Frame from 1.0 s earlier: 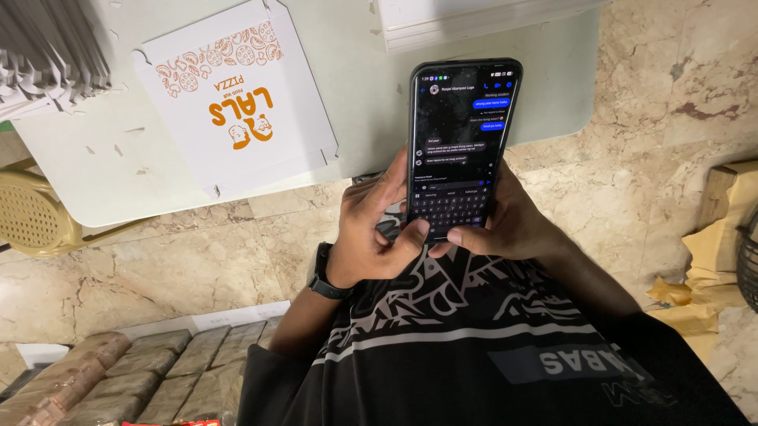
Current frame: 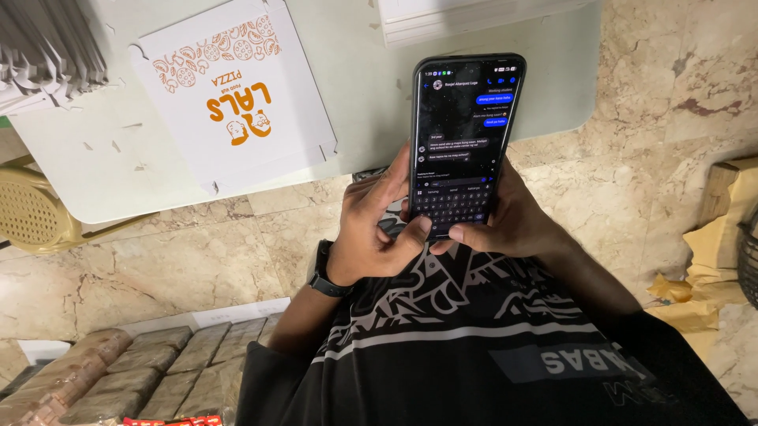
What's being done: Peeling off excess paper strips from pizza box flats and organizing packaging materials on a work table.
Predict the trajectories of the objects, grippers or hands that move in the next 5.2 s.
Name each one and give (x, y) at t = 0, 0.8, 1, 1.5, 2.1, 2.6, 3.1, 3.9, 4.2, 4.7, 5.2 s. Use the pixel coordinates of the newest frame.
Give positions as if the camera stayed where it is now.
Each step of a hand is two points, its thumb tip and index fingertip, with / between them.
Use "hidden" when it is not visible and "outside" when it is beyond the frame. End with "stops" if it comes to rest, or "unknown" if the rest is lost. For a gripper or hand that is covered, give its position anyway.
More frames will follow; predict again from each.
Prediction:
right hand: (446, 236)/(447, 167) (450, 230)/(453, 161) (449, 233)/(453, 160) (449, 232)/(454, 163) (445, 231)/(448, 163) (442, 234)/(446, 163) (444, 236)/(449, 165) (444, 232)/(450, 162) (443, 239)/(449, 167) (452, 233)/(448, 162) (463, 227)/(458, 160)

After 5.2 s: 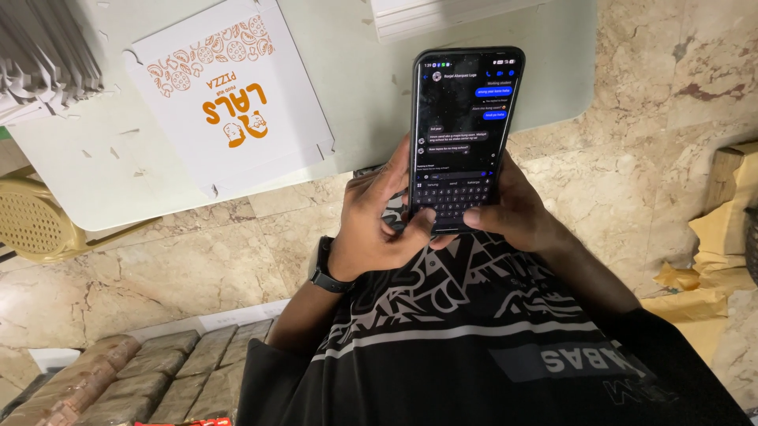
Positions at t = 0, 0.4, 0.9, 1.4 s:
right hand: (462, 220)/(455, 152) (472, 207)/(463, 147) (456, 232)/(448, 159) (468, 215)/(454, 152)

